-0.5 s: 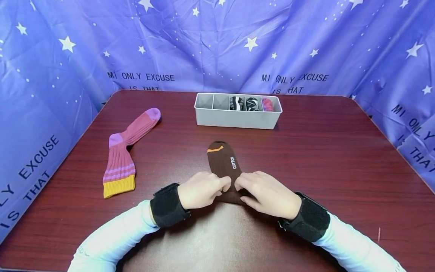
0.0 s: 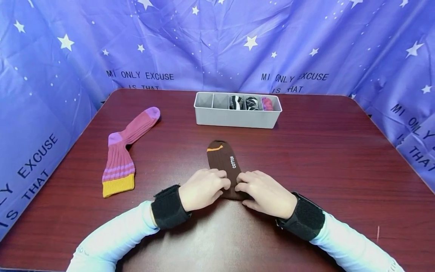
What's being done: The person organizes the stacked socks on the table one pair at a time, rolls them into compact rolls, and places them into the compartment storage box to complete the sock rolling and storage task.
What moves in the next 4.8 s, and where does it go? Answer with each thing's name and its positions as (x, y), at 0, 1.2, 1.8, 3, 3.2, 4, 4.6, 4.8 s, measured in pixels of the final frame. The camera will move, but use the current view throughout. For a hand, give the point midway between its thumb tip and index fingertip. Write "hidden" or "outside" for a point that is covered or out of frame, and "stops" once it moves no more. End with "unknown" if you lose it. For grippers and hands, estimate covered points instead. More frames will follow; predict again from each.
brown socks with orange trim: (227, 169) (229, 179) (231, 178) (233, 180) (233, 181) (231, 191) (233, 193) (235, 192)
right hand: (247, 199) (244, 201) (247, 205) (249, 196) (249, 194) (246, 197) (247, 191) (248, 190)

